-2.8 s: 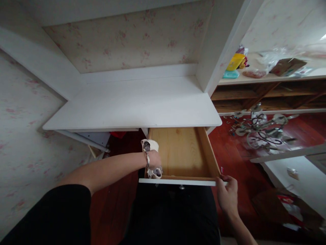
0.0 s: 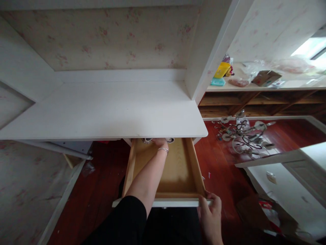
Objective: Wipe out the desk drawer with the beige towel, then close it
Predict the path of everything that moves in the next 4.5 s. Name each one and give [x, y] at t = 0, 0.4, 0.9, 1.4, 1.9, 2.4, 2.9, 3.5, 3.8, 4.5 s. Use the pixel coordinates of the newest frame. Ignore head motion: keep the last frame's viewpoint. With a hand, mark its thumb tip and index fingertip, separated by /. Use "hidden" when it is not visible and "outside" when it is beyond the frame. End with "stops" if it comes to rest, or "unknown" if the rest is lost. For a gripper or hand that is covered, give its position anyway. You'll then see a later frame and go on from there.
beige patterned towel: hidden [176, 140] [173, 152] [183, 149] [182, 176] [191, 189] [163, 171] [135, 154] [131, 173] [111, 203]
wooden drawer with white front: [162, 176] [160, 173] [163, 174] [162, 173] [163, 175] [163, 174] [164, 172] [164, 174] [165, 171] [163, 146]
right hand: [202, 195]/[206, 195] [201, 195]/[206, 195] [203, 196]/[206, 196] [204, 196]/[206, 195] [203, 196]/[206, 195] [202, 196]/[205, 197] [203, 197]/[206, 196] [203, 208]/[210, 196] [200, 201]/[206, 191] [186, 149]/[185, 152]

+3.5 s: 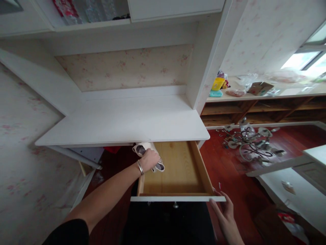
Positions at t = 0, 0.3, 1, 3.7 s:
beige patterned towel: [149, 154] [151, 160] [133, 192] [166, 153]
wooden drawer with white front: [174, 173] [174, 172] [171, 150] [170, 144]
left hand: [156, 160]/[155, 162] [145, 163]/[152, 157] [130, 186]/[130, 182] [162, 150]/[162, 149]
right hand: [211, 200]/[217, 191] [208, 195]/[214, 188] [191, 150]/[191, 154] unknown

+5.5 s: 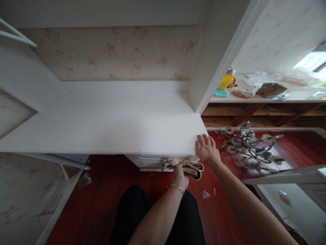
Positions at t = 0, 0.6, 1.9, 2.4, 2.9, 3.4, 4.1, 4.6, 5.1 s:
beige patterned towel: [185, 166] hidden [148, 162] [185, 165] [165, 165] [151, 165] [143, 173] [106, 159] [147, 122]

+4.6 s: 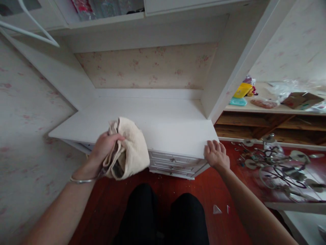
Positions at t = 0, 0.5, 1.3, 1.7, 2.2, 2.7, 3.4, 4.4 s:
beige patterned towel: [126, 150] [160, 124] stops
left hand: [123, 137]/[122, 134] [158, 133]/[164, 127] [154, 159]/[156, 157] [159, 158]/[157, 154] [158, 154]/[158, 154] [158, 154]/[159, 154] [162, 155]/[162, 154] [165, 155]/[163, 155]

